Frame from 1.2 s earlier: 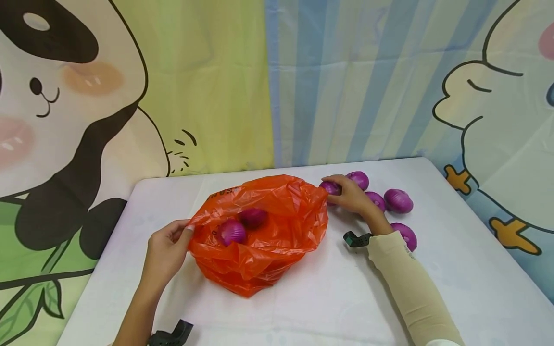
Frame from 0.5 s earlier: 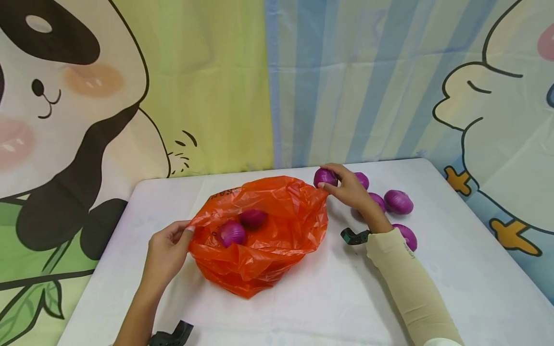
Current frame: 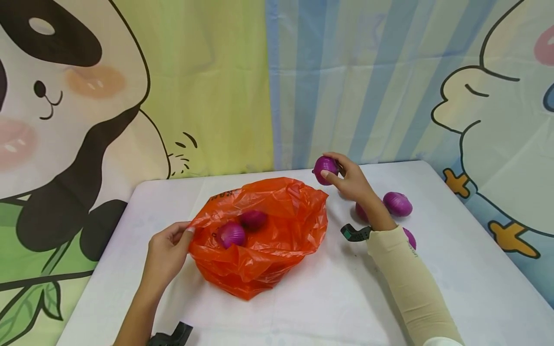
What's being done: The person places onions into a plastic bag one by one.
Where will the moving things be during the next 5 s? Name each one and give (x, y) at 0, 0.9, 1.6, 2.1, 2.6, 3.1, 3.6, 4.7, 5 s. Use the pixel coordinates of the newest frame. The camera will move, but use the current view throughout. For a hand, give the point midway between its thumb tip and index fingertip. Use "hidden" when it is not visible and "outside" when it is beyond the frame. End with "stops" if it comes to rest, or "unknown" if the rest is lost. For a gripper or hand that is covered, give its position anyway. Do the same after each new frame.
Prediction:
purple onion: (325, 170) (300, 165) (259, 191) (238, 210) (240, 230) (245, 225) (246, 224) (253, 237) (253, 237)
right hand: (321, 164) (297, 159) (254, 187) (231, 209) (230, 230) (235, 227) (237, 224) (243, 217) (255, 210)

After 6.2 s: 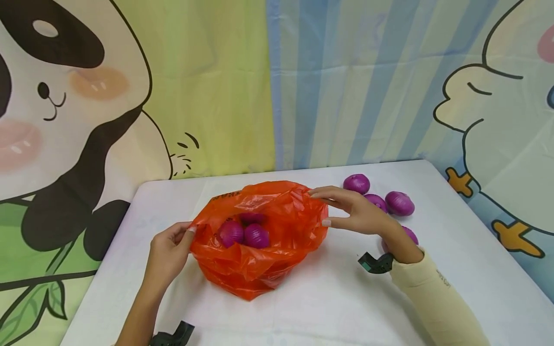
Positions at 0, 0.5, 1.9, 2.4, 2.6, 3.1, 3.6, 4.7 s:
purple onion: (407, 237) (407, 237) (401, 242) (402, 240) (403, 239) (394, 226) (380, 204) (286, 220)
right hand: (316, 212) (348, 220) (398, 237) (395, 239) (395, 238) (390, 224) (380, 202) (283, 221)

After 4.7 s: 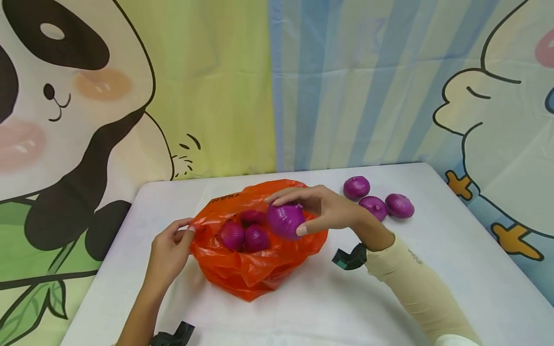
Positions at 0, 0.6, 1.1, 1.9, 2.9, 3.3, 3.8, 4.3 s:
purple onion: (286, 219) (245, 239) (246, 226) (249, 208) (286, 225) stops
right hand: (283, 221) (238, 242) (236, 227) (240, 210) (241, 204) (246, 202) (276, 191) (319, 195)

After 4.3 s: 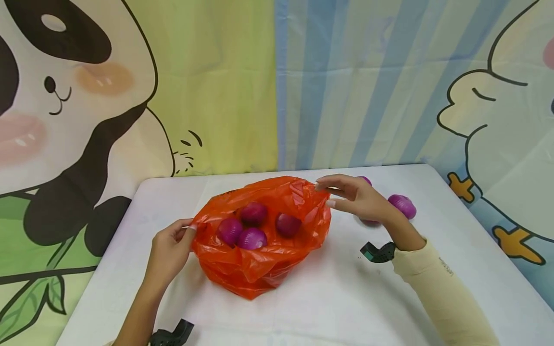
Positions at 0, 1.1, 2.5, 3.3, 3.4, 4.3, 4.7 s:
purple onion: (369, 219) (374, 210) (369, 205) (348, 206) (346, 206) (290, 221) (264, 215)
right hand: (322, 195) (373, 204) (365, 207) (345, 207) (343, 208) (284, 224) (256, 219)

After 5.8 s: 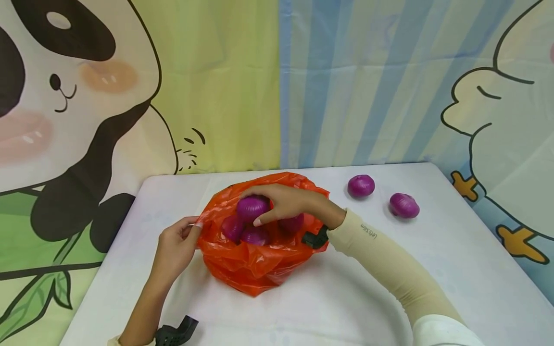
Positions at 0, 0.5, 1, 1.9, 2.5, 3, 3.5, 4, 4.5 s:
purple onion: (253, 210) (256, 201) (274, 230) stops
right hand: (243, 213) (248, 205) (250, 208) (257, 201) (277, 187) (297, 179) (324, 172) (346, 167) (357, 166)

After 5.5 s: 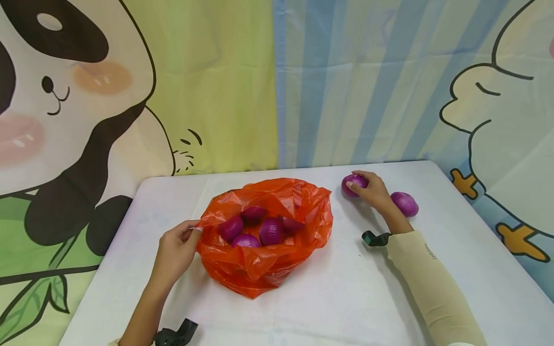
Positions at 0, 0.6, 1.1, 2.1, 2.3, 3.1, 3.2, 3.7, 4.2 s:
purple onion: (354, 185) (343, 173) (328, 168) (262, 196) (247, 212) (247, 224) stops
right hand: (350, 178) (340, 166) (326, 159) (257, 192) (241, 210) (238, 222) (238, 221) (243, 211) (254, 200)

